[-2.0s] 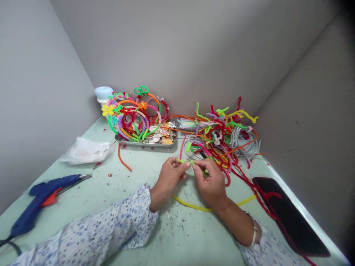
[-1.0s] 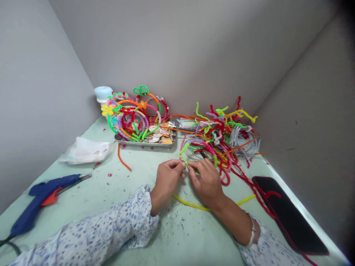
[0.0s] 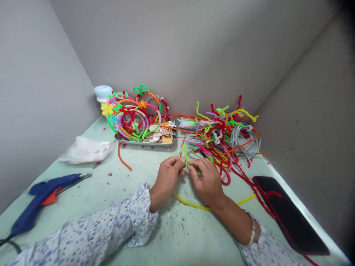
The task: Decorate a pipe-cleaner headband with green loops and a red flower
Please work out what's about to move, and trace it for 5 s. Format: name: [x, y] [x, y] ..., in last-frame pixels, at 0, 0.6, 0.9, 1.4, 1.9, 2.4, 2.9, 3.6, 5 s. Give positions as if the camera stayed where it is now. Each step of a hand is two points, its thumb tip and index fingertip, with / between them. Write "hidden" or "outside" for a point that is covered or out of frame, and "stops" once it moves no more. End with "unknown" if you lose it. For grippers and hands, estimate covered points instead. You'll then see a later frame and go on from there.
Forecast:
left hand: [185, 159]/[187, 167] [187, 158]/[187, 163] [187, 158]/[187, 162] [187, 158]/[188, 161] [192, 165]/[188, 163] [185, 160]/[184, 165] [185, 161]/[184, 168] [188, 161]/[186, 164] [189, 161]/[189, 161]

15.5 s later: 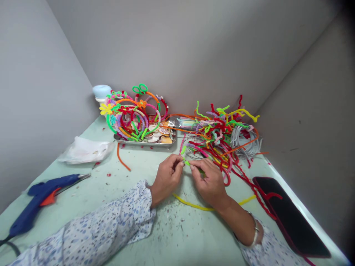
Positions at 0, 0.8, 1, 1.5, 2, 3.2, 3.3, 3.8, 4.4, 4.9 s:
left hand: [183, 163]/[185, 164] [184, 162]/[187, 165] [184, 162]/[187, 164] [184, 163]/[188, 163] [186, 159]/[186, 165] [186, 161]/[188, 159] [186, 161]/[187, 161] [185, 163]/[187, 163] [184, 163]/[190, 158] [185, 165]/[188, 164]
right hand: [193, 167]/[189, 165] [193, 167]/[189, 165] [194, 167]/[189, 165] [194, 166]/[190, 164] [193, 167]/[189, 165] [196, 165]/[192, 164] [196, 165]/[192, 163] [197, 165]/[192, 164] [198, 162]/[192, 162] [197, 166]/[193, 164]

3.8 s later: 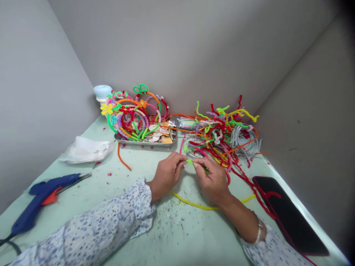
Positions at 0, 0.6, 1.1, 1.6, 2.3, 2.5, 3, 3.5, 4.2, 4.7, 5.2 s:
pink, lilac and green pipe-cleaner headband: [197, 154] [200, 153] [200, 154] [199, 155] [198, 152] [200, 150] [202, 149] [199, 148] [197, 148] [191, 144] [192, 144]
left hand: [185, 162]/[187, 162] [184, 163]/[190, 158] [185, 165]/[188, 163] [184, 165]/[187, 165] [186, 164]/[188, 165] [186, 161]/[187, 162] [193, 167]/[192, 166] [190, 166]/[193, 169] [181, 151]/[180, 160] [181, 152]/[181, 158] [193, 166]/[188, 163]
right hand: [197, 165]/[192, 163] [198, 162]/[192, 162] [197, 165]/[193, 164] [196, 167]/[192, 166] [198, 167]/[194, 159] [201, 174]/[200, 169] [202, 161]/[198, 161] [200, 162]/[195, 164] [201, 163]/[198, 165] [197, 161]/[192, 161] [197, 162]/[193, 162]

